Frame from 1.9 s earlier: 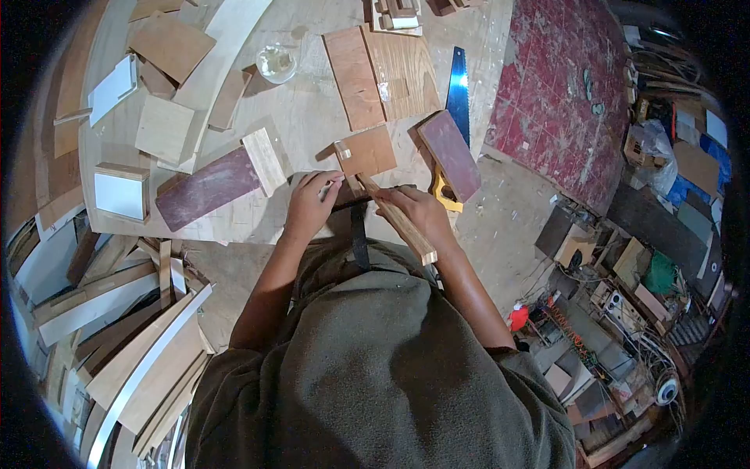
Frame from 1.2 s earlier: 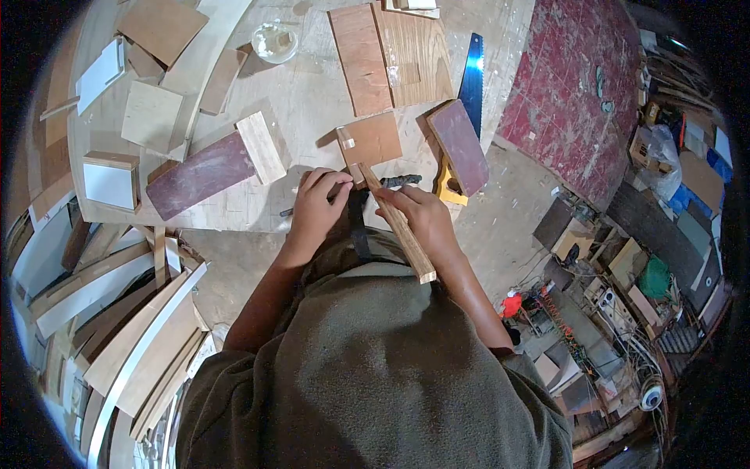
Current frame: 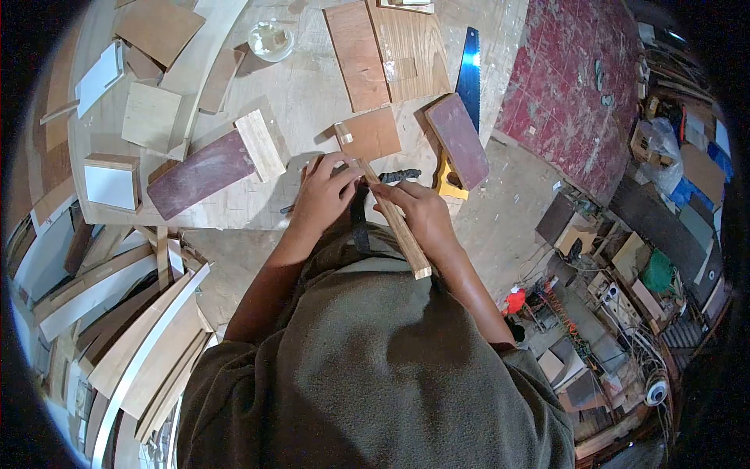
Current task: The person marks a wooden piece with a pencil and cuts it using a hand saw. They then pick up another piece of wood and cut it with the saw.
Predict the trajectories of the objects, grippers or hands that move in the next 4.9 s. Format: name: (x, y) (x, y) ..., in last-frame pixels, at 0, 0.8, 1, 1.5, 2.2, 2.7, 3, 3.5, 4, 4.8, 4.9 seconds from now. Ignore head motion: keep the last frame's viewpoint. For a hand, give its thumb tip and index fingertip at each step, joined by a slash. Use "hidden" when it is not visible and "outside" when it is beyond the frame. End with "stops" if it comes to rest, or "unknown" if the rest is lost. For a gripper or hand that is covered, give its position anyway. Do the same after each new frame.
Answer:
long thin wooden strip: (394, 218) (394, 216) (394, 216) (393, 217) (435, 219) (504, 249) (513, 267) (480, 238) (445, 239) (459, 279) (452, 278)
purple sandpaper block: (457, 141) (457, 141) (457, 141) (457, 141) (457, 141) (457, 141) (457, 141) (457, 141) (455, 137) (379, 70) (379, 69)
short dark pencil: (343, 190) (344, 190) (344, 190) (344, 190) (362, 191) (413, 243) hidden hidden hidden hidden hidden
left hand: (349, 182)/(358, 170) (349, 181)/(359, 170) (349, 182)/(359, 171) (350, 182)/(359, 172) (368, 190)/(379, 173) (438, 242)/(447, 226) (462, 278)/(468, 262) (420, 283)/(421, 270) (387, 299)/(381, 290) (393, 316)/(389, 305) (390, 315)/(386, 304)
right hand: (381, 207)/(379, 186) (381, 206)/(379, 186) (381, 205)/(377, 184) (382, 206)/(379, 186) (409, 212)/(409, 192) (490, 250)/(484, 232) (504, 270)/(495, 253) (481, 204)/(492, 187) (472, 171)/(480, 169) (431, 105)/(429, 99) (432, 123)/(443, 111)

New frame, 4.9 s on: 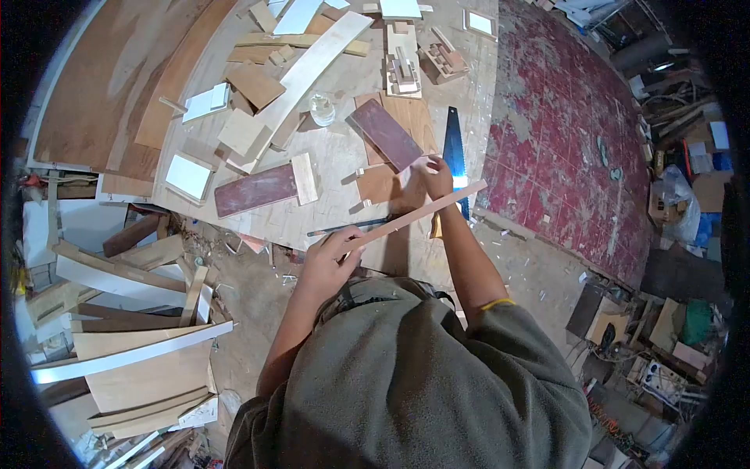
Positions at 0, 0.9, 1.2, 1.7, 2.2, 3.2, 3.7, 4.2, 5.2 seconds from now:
long thin wooden strip: (411, 217) (441, 236) (460, 247) (489, 262) stops
hand saw with yellow handle: (455, 164) (452, 181) (492, 202) (552, 280) (498, 271) (485, 271) (486, 266) stops
left hand: (363, 249)/(359, 235) (393, 253)/(393, 237) (413, 260)/(417, 248) (462, 259)/(466, 253) (465, 261)/(466, 254) (461, 260)/(462, 254) stops
right hand: (419, 164)/(429, 160) (446, 236)/(450, 229) (497, 246)/(499, 249) (552, 317)/(546, 321) (504, 308)/(502, 313) (485, 303)/(487, 311) (491, 295)/(485, 306) stops

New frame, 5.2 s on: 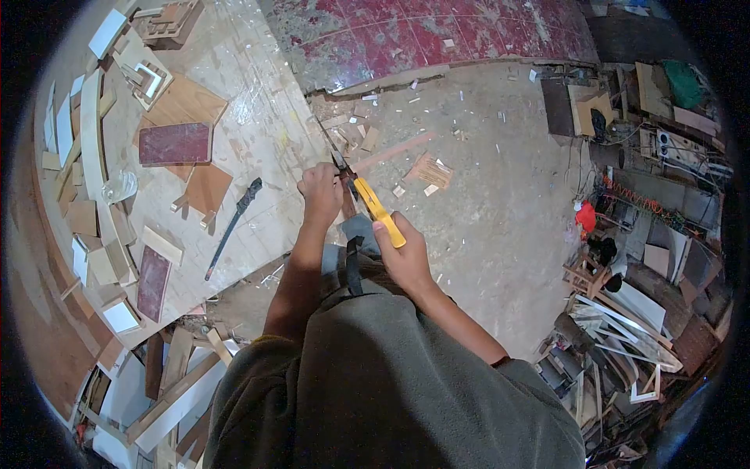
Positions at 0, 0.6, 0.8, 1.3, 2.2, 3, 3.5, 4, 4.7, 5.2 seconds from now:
long thin wooden strip: (379, 156) (380, 161) (380, 159) (378, 155) (379, 158) (378, 154) (355, 171) (292, 203) (185, 278) (207, 276)
hand saw with yellow handle: (355, 181) (357, 182) (358, 182) (356, 182) (366, 201) (379, 202) (431, 186) (486, 137) (314, 126) (312, 163)
left hand: (339, 182)/(337, 170) (335, 171)/(324, 155) (337, 172)/(320, 148) (340, 171)/(319, 148) (339, 177)/(321, 146) (342, 174)/(325, 147) (346, 176)/(343, 166) (199, 161)/(221, 144) (192, 302)/(190, 284) (206, 294)/(203, 280)
right hand: (376, 224)/(387, 236) (376, 227)/(387, 239) (376, 227)/(388, 239) (374, 227)/(383, 237) (383, 249)/(393, 259) (403, 248)/(408, 264) (451, 239)/(448, 252) (520, 200)/(510, 211) (412, 170)/(414, 187) (396, 216)/(392, 226)

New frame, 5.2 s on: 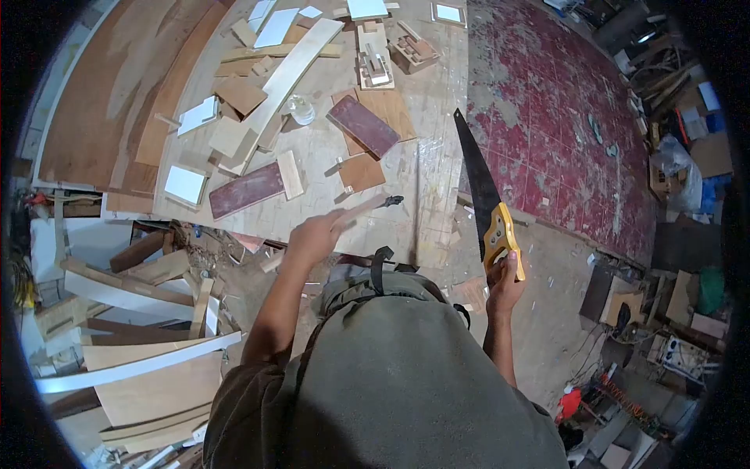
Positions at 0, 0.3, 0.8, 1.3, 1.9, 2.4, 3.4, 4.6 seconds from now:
long thin wooden strip: (352, 215) (324, 177) (321, 184) (330, 185) (336, 182) (343, 181) (346, 184) (350, 183)
hand saw with yellow handle: (489, 202) (487, 198) (485, 206) (486, 213) (489, 216) (495, 206) (507, 196) (504, 194)
left hand: (343, 223)/(340, 215) (311, 186)/(312, 176) (308, 185)/(320, 180) (317, 189)/(329, 183) (327, 181)/(331, 182) (338, 178)/(335, 182) (338, 185)/(341, 183) (342, 188)/(344, 183)
right hand: (513, 252)/(502, 260) (507, 250)/(497, 262) (500, 255)/(488, 267) (496, 258)/(486, 268) (497, 257)/(488, 263) (505, 245)/(496, 253) (520, 228)/(512, 238) (515, 224)/(507, 232)

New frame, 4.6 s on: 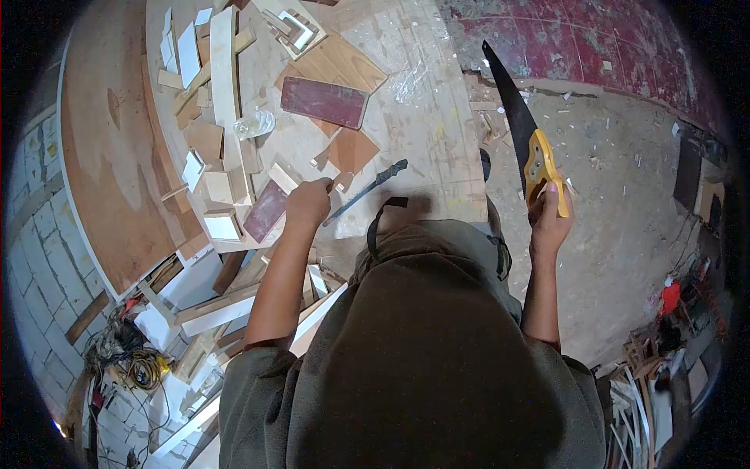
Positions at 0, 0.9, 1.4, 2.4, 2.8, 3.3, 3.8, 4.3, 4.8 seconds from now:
long thin wooden strip: (334, 183) (335, 182) (335, 181) (411, 198) (460, 205) (453, 193) stops
hand saw with yellow handle: (527, 132) (528, 133) (529, 133) (572, 193) (556, 238) (535, 220) (527, 213) (511, 211) (503, 213)
left hand: (326, 197)/(329, 185) (325, 197)/(332, 186) (325, 194)/(331, 184) (399, 207)/(410, 189) (462, 206)/(476, 193) (469, 195)/(483, 184) (479, 193)/(492, 182) (478, 195)/(491, 185) (478, 184)/(482, 173)
right hand: (552, 182)/(541, 194) (551, 183)/(540, 192) (552, 182)/(541, 195) (561, 241)/(554, 251) (543, 290)/(538, 295) (538, 273)/(535, 284) (531, 262)/(530, 274) (511, 263)/(514, 271) (503, 261)/(507, 271)

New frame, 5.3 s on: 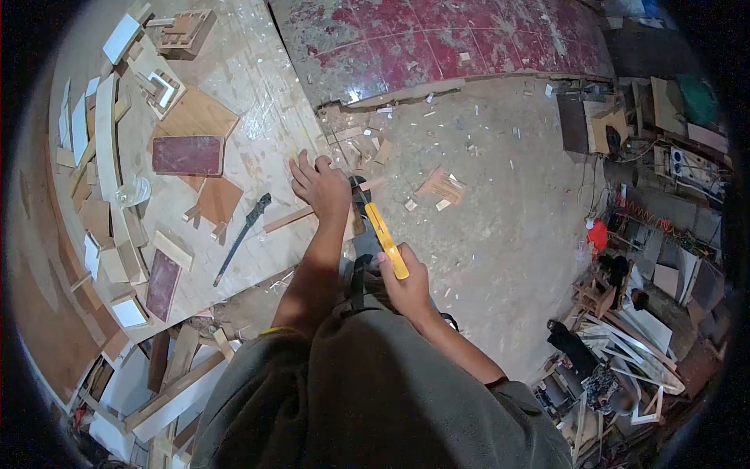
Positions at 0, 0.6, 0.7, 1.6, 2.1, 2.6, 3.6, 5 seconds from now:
hand saw with yellow handle: (366, 206) (365, 202) (366, 201) (359, 195) (363, 200) (389, 247) (386, 248) (365, 196)
right hand: (380, 256)/(392, 264) (381, 249)/(390, 260) (383, 247)/(392, 258) (376, 239)/(386, 253) (384, 245)/(384, 255) (413, 301)/(410, 314) (407, 301)/(410, 317) (381, 236)/(381, 253)

